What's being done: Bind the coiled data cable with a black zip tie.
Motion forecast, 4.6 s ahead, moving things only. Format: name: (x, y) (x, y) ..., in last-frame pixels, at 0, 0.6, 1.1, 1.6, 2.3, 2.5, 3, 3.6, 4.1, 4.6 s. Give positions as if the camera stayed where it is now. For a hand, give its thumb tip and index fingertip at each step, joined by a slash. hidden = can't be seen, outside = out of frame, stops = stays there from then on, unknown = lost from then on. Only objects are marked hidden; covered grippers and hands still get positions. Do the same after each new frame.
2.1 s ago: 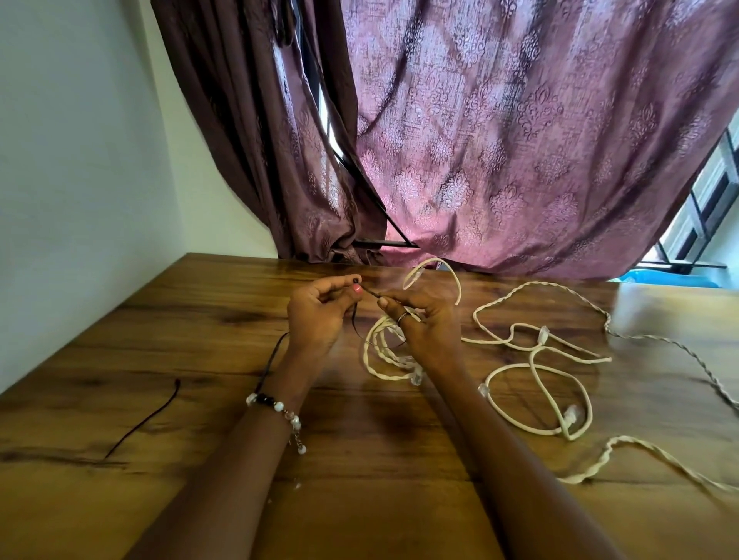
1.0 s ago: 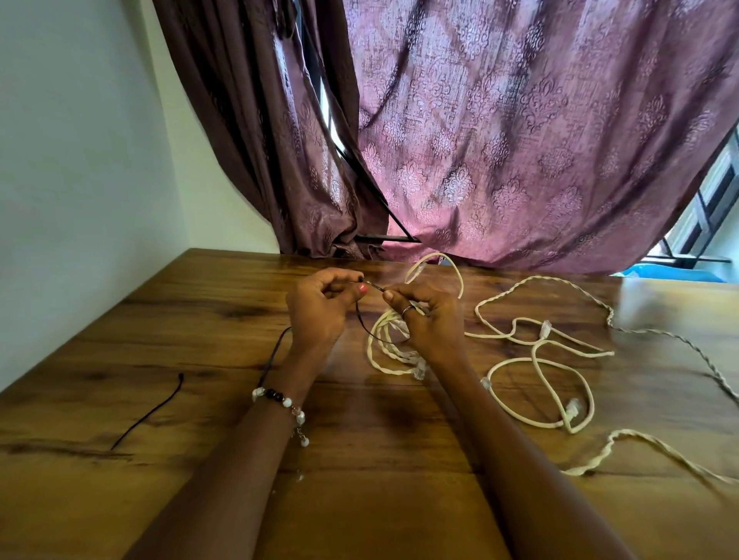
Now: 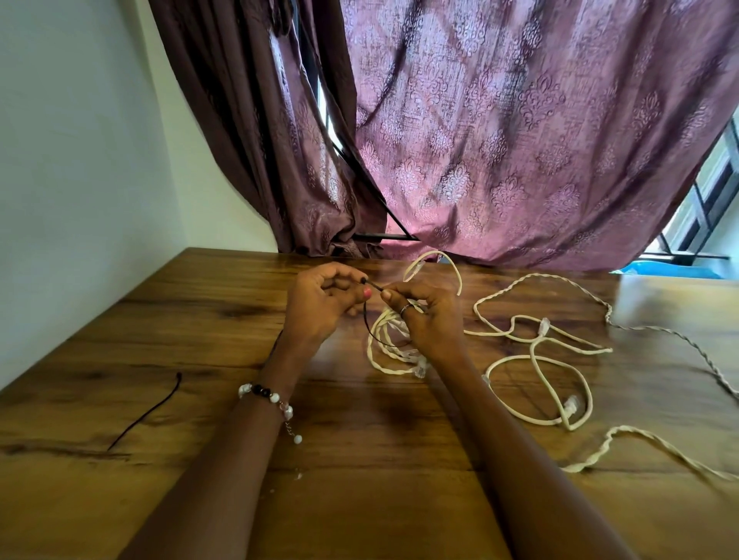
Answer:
coiled white data cable: (393, 342) (393, 344) (394, 351) (393, 360) (402, 334) (401, 333) (397, 352) (398, 354) (408, 354) (406, 365)
black zip tie: (369, 327) (373, 334) (385, 341) (352, 293) (412, 276) (415, 263) (398, 275) (409, 275) (451, 285) (447, 258)
left hand: (369, 292)/(363, 280) (366, 291)/(378, 280) (384, 287)/(382, 280) (293, 256)/(292, 260) (400, 310)/(405, 312) (392, 306)/(402, 312) (388, 288)/(399, 298) (403, 299)/(408, 301) (422, 304)/(427, 308) (425, 319)/(428, 325)
right hand: (387, 293)/(384, 286) (384, 297)/(380, 287) (392, 288)/(381, 287) (380, 304)/(372, 316) (417, 278)/(404, 284) (413, 278)/(403, 279) (396, 295)/(394, 291) (408, 284)/(401, 297) (463, 275)/(460, 274) (439, 268)/(436, 270)

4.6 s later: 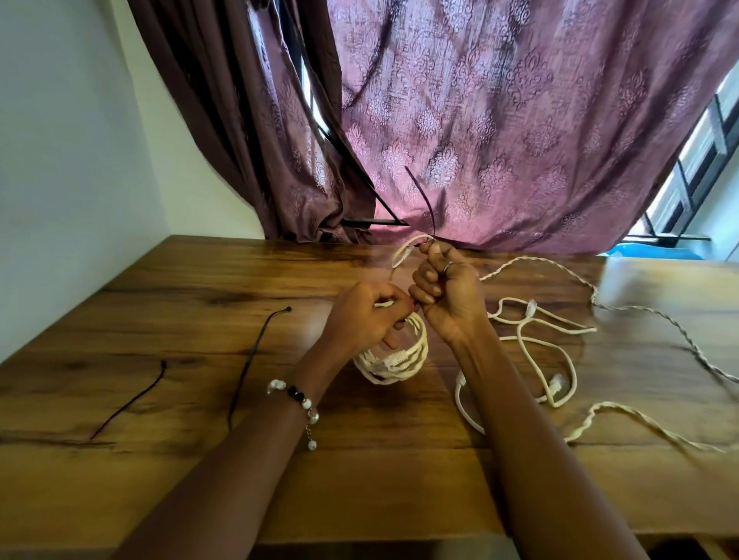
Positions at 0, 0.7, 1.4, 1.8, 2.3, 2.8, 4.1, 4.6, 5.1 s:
coiled white data cable: (394, 349) (395, 343) (389, 351) (397, 355) (392, 355) (359, 334) (397, 325) (391, 328) (375, 318)
black zip tie: (434, 240) (430, 242) (420, 241) (426, 242) (425, 243) (369, 275) (405, 291) (398, 290) (377, 289)
left hand: (413, 302)/(415, 309) (417, 300)/(412, 300) (405, 304)/(400, 310) (418, 304)/(415, 313) (405, 301)/(409, 316) (343, 291)/(347, 296) (396, 294)/(408, 277) (395, 299)/(399, 290) (381, 289)/(380, 276)
right hand: (426, 251)/(423, 253) (427, 254)/(419, 254) (418, 253)/(411, 256) (425, 255)/(417, 260) (425, 255)/(413, 256) (369, 265)/(362, 271) unknown

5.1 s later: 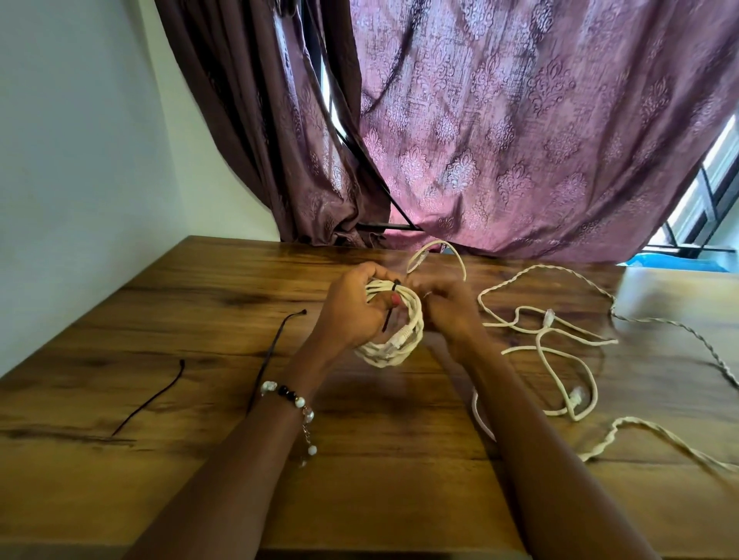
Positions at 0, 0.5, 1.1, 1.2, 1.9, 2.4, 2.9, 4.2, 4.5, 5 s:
coiled white data cable: (391, 323) (373, 330) (386, 338) (388, 340) (401, 337) (400, 329) (373, 323) (401, 335) (400, 336) (404, 327)
black zip tie: (394, 294) (379, 303) (407, 302) (406, 297) (417, 292) (415, 294) (374, 292) (414, 297) (413, 303) (412, 292)
left hand: (398, 295)/(398, 282) (373, 298)/(380, 292) (399, 319)/(402, 298) (401, 322)/(404, 305) (419, 328)/(404, 303) (407, 300)/(408, 277) (376, 295)/(374, 283) (410, 311)/(412, 295) (413, 313)/(406, 292) (410, 300)/(413, 285)
right hand: (413, 291)/(403, 293) (384, 313)/(379, 304) (410, 281)/(401, 279) (417, 281)/(406, 281) (415, 289)/(412, 303) (405, 305)/(395, 308) (382, 293)/(382, 288) (421, 281)/(416, 299) (417, 305)/(402, 306) (399, 305)/(392, 314)

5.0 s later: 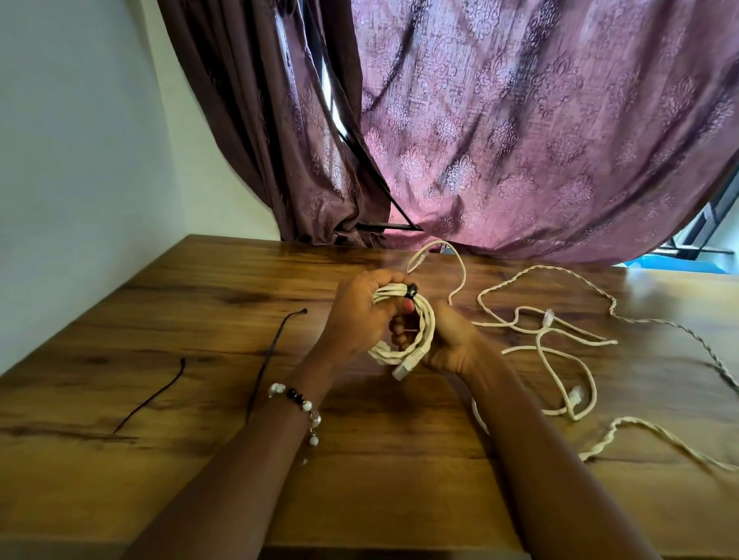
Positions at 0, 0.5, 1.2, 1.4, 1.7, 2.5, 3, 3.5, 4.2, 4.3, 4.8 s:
coiled white data cable: (404, 327) (366, 329) (380, 329) (375, 326) stops
black zip tie: (412, 292) (369, 296) (389, 296) (383, 292) (379, 290) (385, 291) stops
left hand: (411, 300)/(413, 285) (376, 301)/(372, 295) (387, 303)/(381, 291) (385, 298)/(376, 286) (379, 294)/(371, 280) (383, 298)/(379, 279) (382, 300)/(378, 281) (383, 301)/(378, 282) (382, 298)/(375, 282) (382, 297)/(375, 281) (388, 301)/(382, 285)
right hand: (399, 305)/(392, 314) (374, 322)/(370, 313) (403, 288)/(398, 282) (395, 291)/(394, 283) (391, 297)/(388, 285) (395, 309)/(397, 308) (396, 302)/(389, 298) (394, 300)/(387, 294) (396, 296)/(401, 277) (395, 294)/(402, 279) (407, 294)/(400, 284)

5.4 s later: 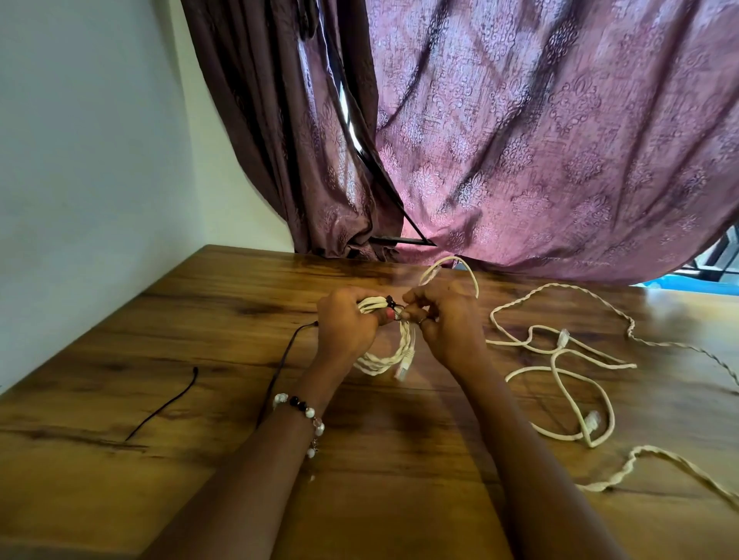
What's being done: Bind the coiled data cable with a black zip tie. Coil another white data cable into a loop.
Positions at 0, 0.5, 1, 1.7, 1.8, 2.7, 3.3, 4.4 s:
coiled white data cable: (387, 337) (386, 338) (388, 342) (395, 348) (396, 350) (383, 328) (587, 345) outside
black zip tie: (391, 303) (395, 304) (399, 308) (412, 321) (415, 322) (382, 291) (556, 293) outside
twisted white data cable: (695, 349) (695, 349) (695, 349) (695, 349) (695, 349) (695, 349) (695, 349) (661, 364)
left hand: (394, 311)/(385, 295) (398, 313)/(389, 294) (402, 318)/(395, 299) (415, 329)/(410, 311) (417, 332)/(413, 314) (386, 302)/(371, 283) (537, 300)/(545, 296) (670, 421)/(655, 408)
right hand: (410, 311)/(406, 298) (406, 312)/(405, 309) (407, 314)/(405, 306) (413, 304)/(413, 310) (419, 305)/(413, 309) (400, 312)/(401, 294) (579, 323)/(570, 320) outside

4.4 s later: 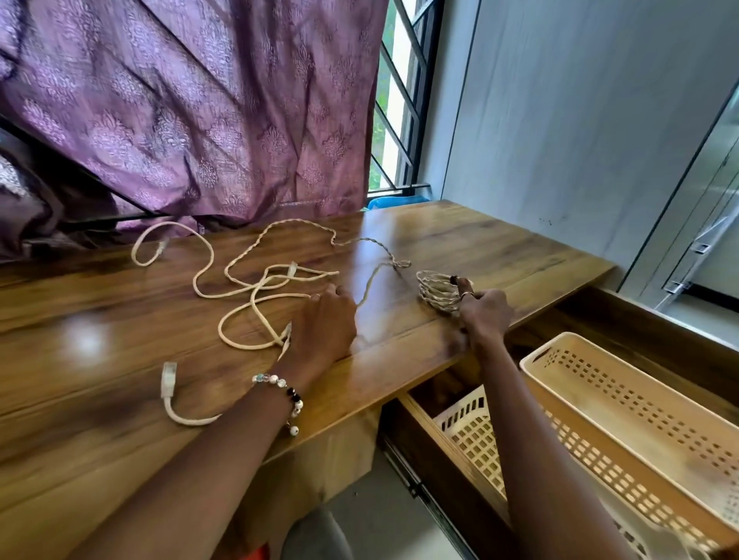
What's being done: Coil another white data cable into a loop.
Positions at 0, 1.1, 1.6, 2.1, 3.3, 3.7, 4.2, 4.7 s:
coiled white data cable: (442, 291) (429, 301) (429, 301) (429, 301) hidden hidden hidden hidden
black zip tie: (455, 281) (441, 288) (441, 288) (441, 288) hidden hidden hidden hidden
twisted white data cable: (379, 266) (262, 132) (275, 102) (201, 139) (294, 185) (306, 227) (312, 243) (290, 272)
left hand: (350, 304)/(343, 299) outside/(25, 147) (8, 209)/(27, 213) outside outside/(34, 286) outside/(11, 265) outside outside
right hand: (461, 284)/(463, 304) (275, 232)/(297, 227) (177, 38)/(163, 24) (165, 187)/(181, 202) (135, 256)/(116, 254) (121, 290)/(109, 266) (126, 291)/(116, 272) (78, 291)/(52, 287)

